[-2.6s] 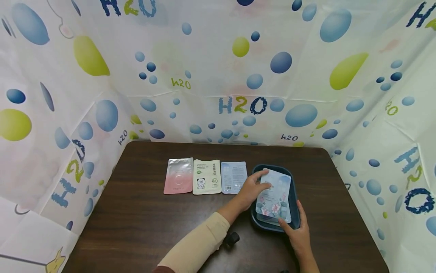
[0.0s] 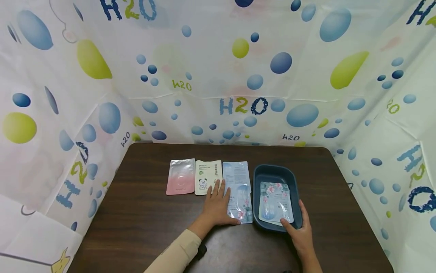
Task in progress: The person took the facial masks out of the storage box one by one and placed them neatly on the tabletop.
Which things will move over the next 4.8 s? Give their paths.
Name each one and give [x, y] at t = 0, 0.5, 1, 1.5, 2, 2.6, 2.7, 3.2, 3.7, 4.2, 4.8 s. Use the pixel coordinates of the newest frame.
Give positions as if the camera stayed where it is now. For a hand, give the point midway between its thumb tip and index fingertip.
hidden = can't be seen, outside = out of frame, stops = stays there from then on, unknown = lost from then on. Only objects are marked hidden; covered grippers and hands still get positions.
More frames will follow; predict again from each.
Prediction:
blue floral facial mask packet: [276, 202] [276, 202] [276, 202] [276, 202] [276, 205] [274, 205] [275, 205] [278, 202] [280, 200] [262, 179] [228, 186]
left hand: [230, 204] [230, 194] [240, 178] [261, 174] [271, 183] [273, 190] [273, 191] [272, 188] [273, 190] [248, 171] [215, 180]

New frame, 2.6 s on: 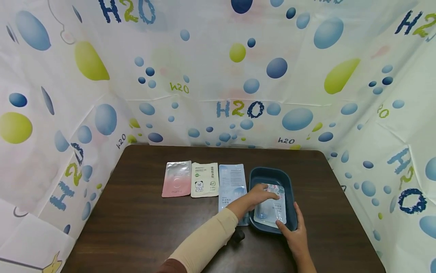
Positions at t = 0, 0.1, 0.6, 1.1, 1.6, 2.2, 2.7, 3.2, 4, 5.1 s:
blue floral facial mask packet: [270, 206] [271, 205] [273, 203] [275, 201] [257, 180] [224, 187] [203, 201] [204, 209] stops
left hand: [269, 192] [269, 192] [267, 190] [269, 191] [244, 173] [211, 182] [192, 196] [193, 207] [195, 208] [236, 170]

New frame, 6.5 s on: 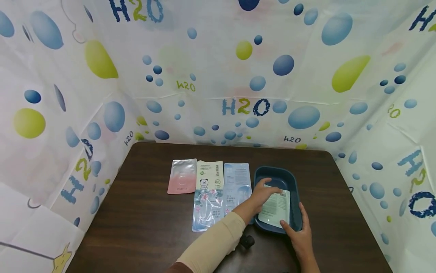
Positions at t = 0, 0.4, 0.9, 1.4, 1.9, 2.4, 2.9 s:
pale green facial mask packet: [275, 207] [276, 207] [278, 206] [263, 187] [220, 177] [186, 200] [180, 210]
left hand: [271, 184] [276, 189] [275, 194] [256, 176] [211, 166] [177, 188] [172, 202]

